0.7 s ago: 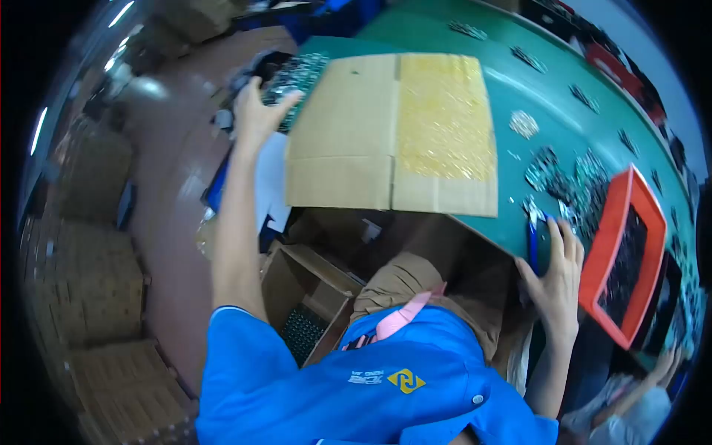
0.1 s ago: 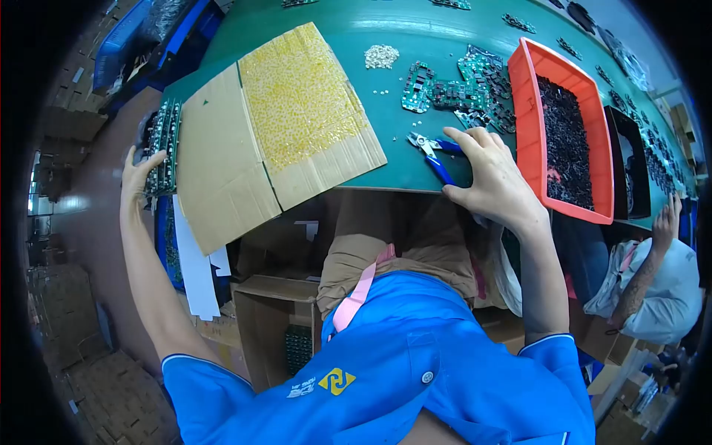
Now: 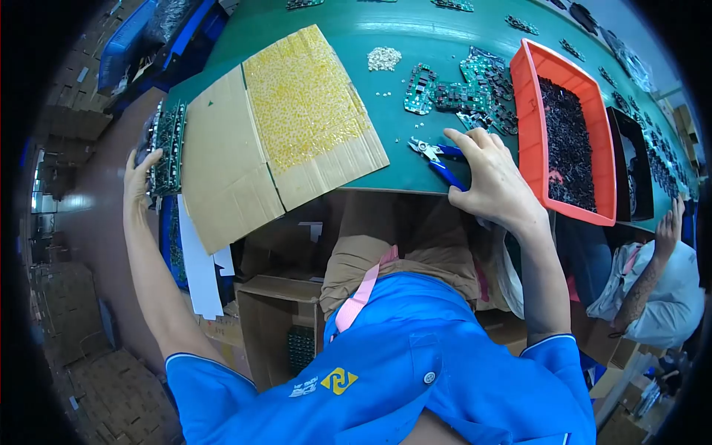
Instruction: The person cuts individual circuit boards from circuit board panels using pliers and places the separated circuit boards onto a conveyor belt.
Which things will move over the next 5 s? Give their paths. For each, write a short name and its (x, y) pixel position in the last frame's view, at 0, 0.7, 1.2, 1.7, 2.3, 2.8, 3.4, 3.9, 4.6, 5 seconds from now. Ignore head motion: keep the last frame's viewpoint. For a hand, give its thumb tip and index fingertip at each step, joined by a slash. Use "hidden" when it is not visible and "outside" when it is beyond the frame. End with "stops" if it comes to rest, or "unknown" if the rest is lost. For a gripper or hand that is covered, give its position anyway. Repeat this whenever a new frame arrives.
green circuit board panel: (164, 149) (428, 192) (429, 225) (418, 230) (338, 217) (355, 215) (347, 212) (346, 210) (324, 209) (269, 251)
blue-handled cutting pliers: (437, 157) (502, 181) (505, 196) (479, 202) (457, 249) (453, 254) (438, 252) (441, 253) (426, 256) (374, 198)
left hand: (164, 147)/(144, 144) (403, 257)/(403, 159) (413, 279)/(406, 204) (415, 275)/(392, 222) (330, 240)/(328, 194) (368, 259)/(343, 203) (365, 261)/(344, 208) (370, 264)/(349, 215) (348, 262)/(322, 213) (297, 288)/(259, 243)
right hand: (461, 186)/(452, 136) (489, 198)/(469, 175) (490, 213)/(481, 188) (466, 220)/(451, 196) (448, 287)/(456, 231) (463, 280)/(463, 237) (459, 276)/(452, 234) (464, 274)/(454, 238) (448, 278)/(434, 245) (390, 224)/(383, 190)

